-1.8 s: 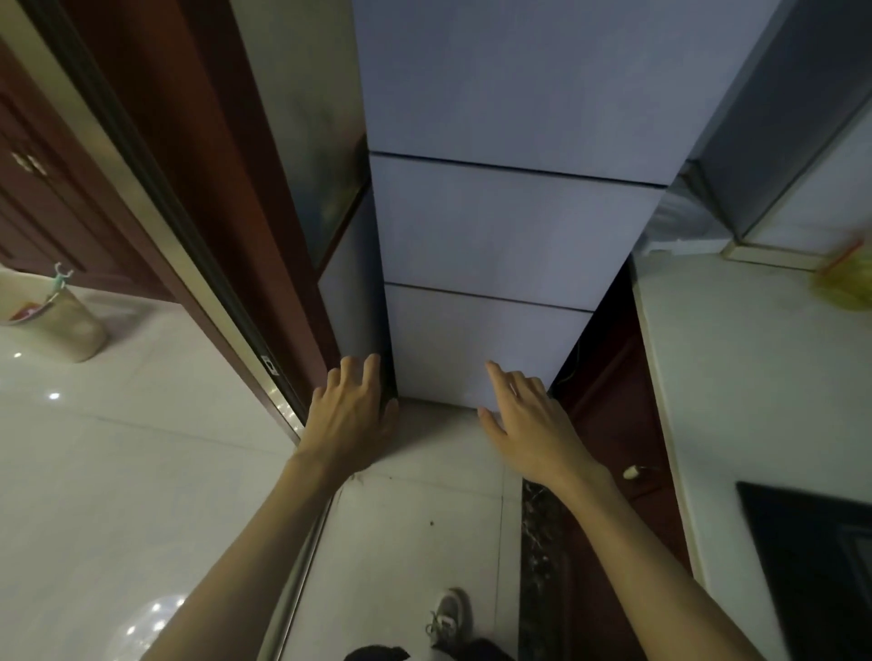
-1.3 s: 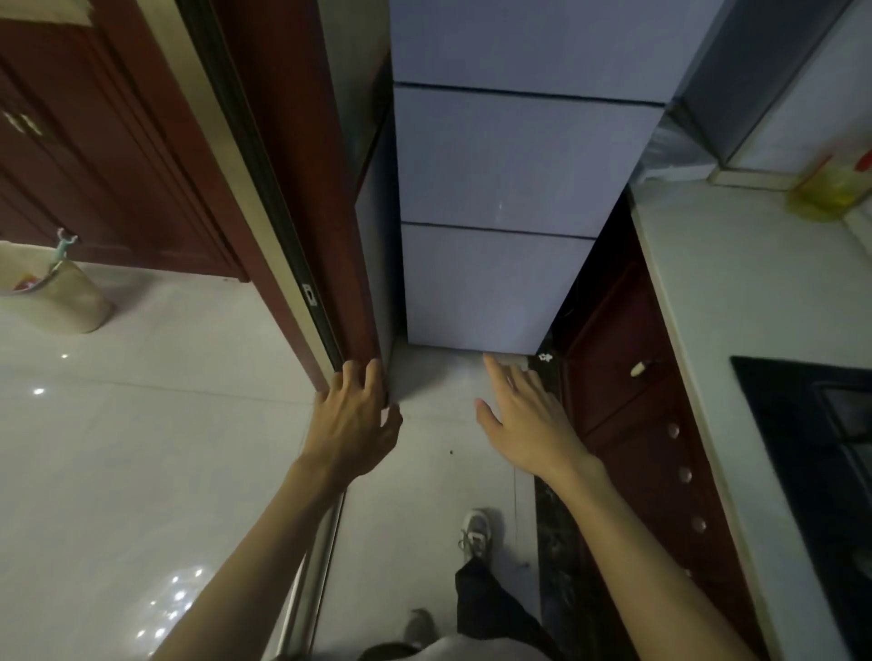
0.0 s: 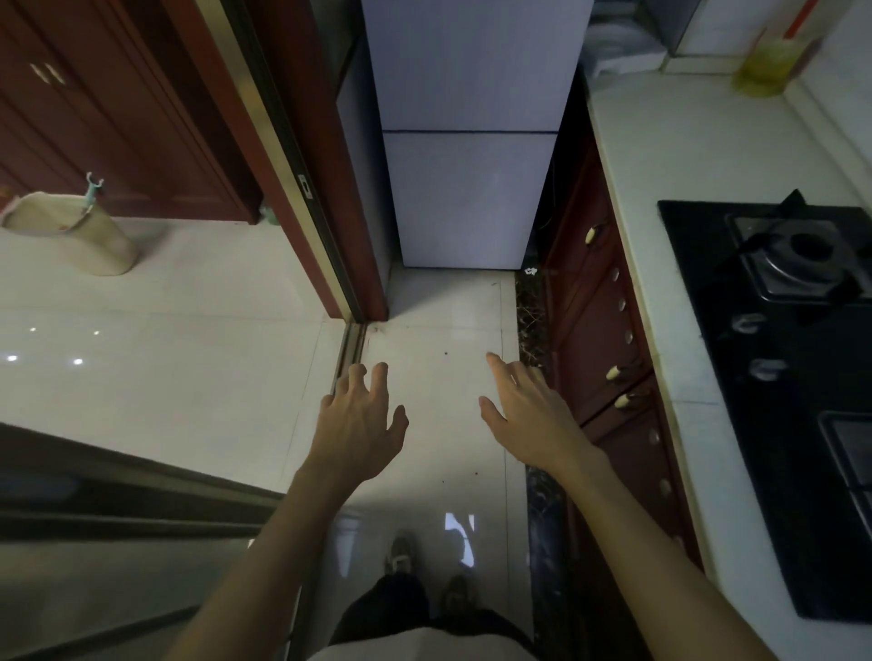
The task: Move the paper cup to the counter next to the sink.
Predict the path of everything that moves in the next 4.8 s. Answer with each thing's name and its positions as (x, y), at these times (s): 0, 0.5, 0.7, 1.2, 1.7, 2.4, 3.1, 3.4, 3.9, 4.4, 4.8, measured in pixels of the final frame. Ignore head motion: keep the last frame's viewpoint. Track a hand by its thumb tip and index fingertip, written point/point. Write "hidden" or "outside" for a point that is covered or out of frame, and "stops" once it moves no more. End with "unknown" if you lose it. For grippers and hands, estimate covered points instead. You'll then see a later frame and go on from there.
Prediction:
left hand: (404, 405)/(382, 367) (397, 490)/(380, 431) (418, 545)/(410, 476) outside outside outside outside outside outside unknown
right hand: (482, 393)/(491, 349) (478, 501)/(495, 442) (507, 579)/(533, 516) outside outside unknown

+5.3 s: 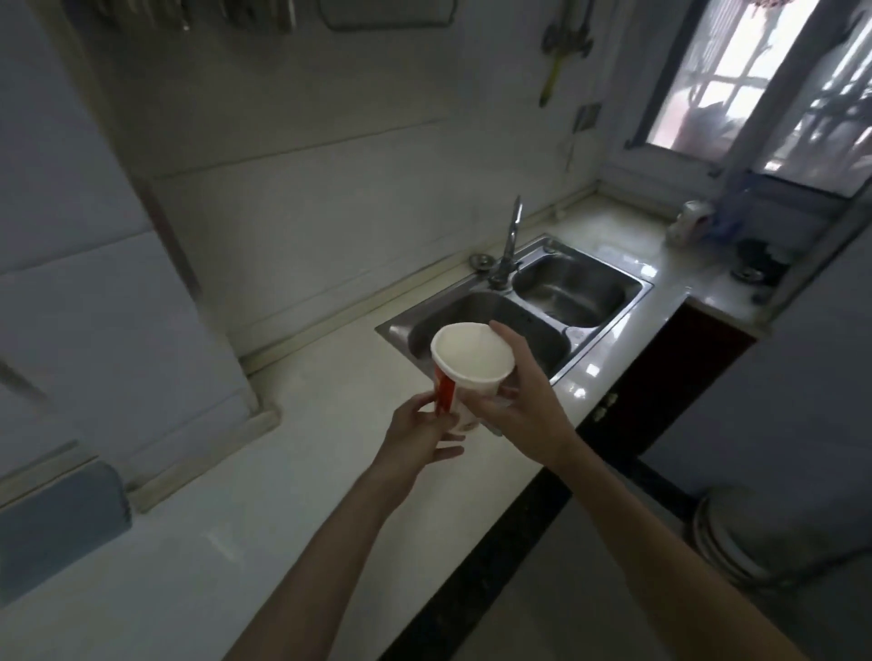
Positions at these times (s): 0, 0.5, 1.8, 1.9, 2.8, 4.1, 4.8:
red and white paper cup: (470, 371) (659, 378) (770, 282) (773, 279) (783, 241) (698, 256) (696, 255)
left hand: (462, 409)/(450, 393) (656, 420)/(640, 399) (752, 303)/(740, 298) (754, 299)/(743, 295) (769, 259)/(760, 257) (687, 266)/(680, 265) (674, 258)/(665, 253)
right hand: (456, 391)/(486, 323) (667, 396)/(697, 335) (773, 279)/(806, 249) (775, 275)/(810, 247) (788, 242)/(815, 213) (695, 254)/(714, 241) (712, 245)/(723, 228)

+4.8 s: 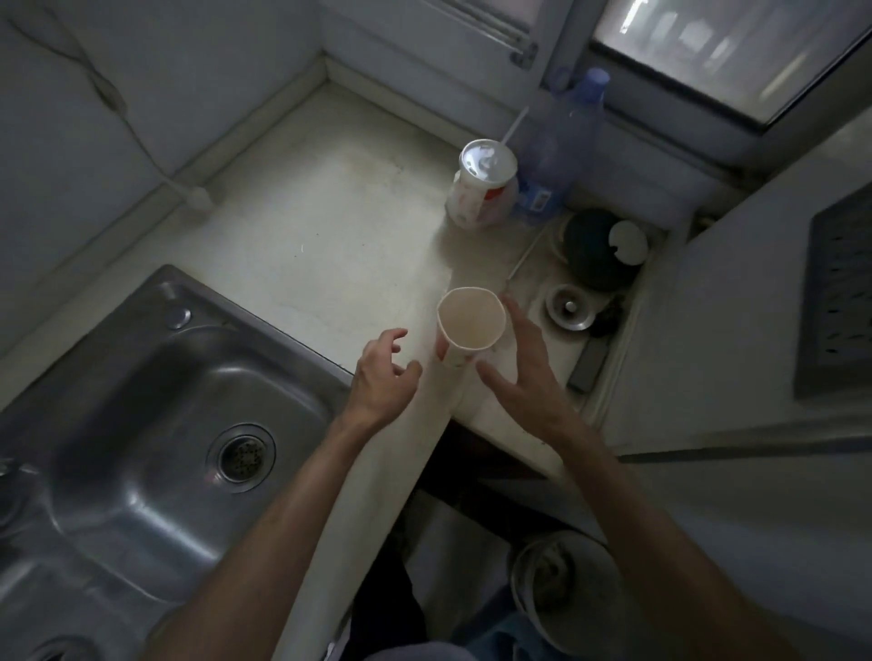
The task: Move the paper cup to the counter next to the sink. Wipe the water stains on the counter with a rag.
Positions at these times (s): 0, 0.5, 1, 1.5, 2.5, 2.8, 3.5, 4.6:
left hand: (412, 359)/(403, 329) (360, 472)/(328, 432) outside outside unknown
right hand: (473, 357)/(502, 297) (447, 487)/(461, 395) outside/(287, 606) outside unknown

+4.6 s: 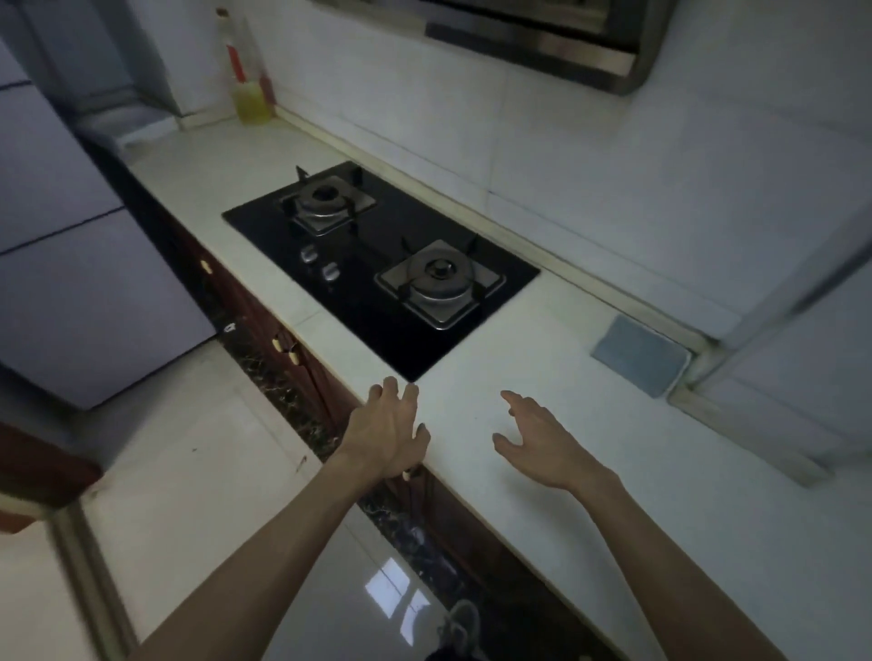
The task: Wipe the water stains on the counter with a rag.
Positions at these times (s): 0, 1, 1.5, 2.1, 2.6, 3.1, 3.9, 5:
blue-gray rag: (640, 356) (640, 356) (640, 356) (635, 362) (600, 448) (684, 466) (605, 486) (634, 511)
left hand: (424, 421)/(411, 388) (558, 392)/(557, 365) (540, 393)/(546, 362) stops
right hand: (493, 430)/(504, 387) (620, 451)/(642, 431) (616, 340)/(641, 333) (599, 341)/(632, 330) (561, 426)/(598, 404) (642, 430)/(684, 420) (566, 460)/(604, 438) (591, 481)/(627, 462)

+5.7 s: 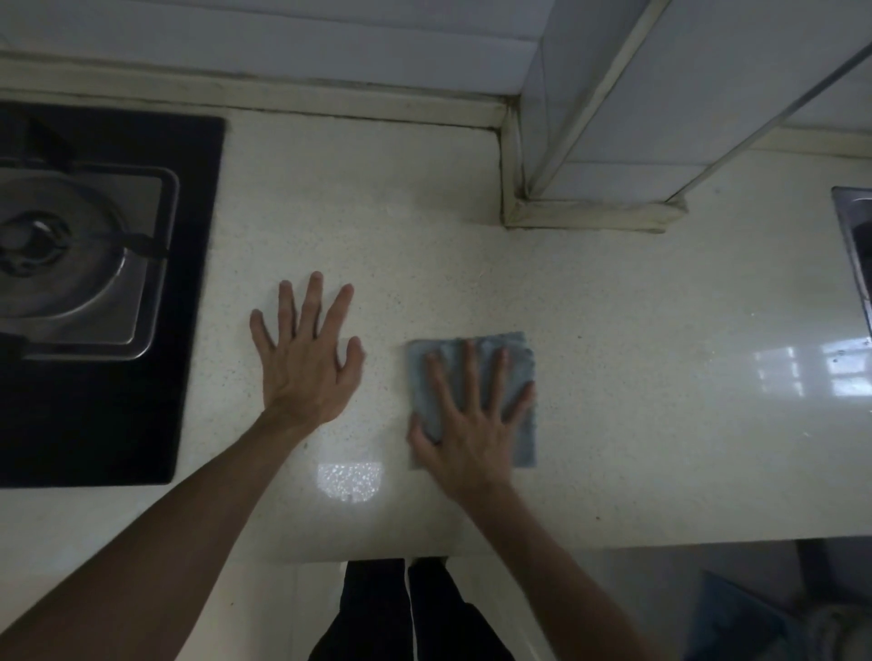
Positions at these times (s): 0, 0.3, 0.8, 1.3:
blue-gray rag: (471, 401) (427, 413) (448, 263) (443, 187)
right hand: (411, 414)/(444, 350) (370, 432)/(394, 368) (402, 261)/(420, 214) (403, 182)/(416, 142)

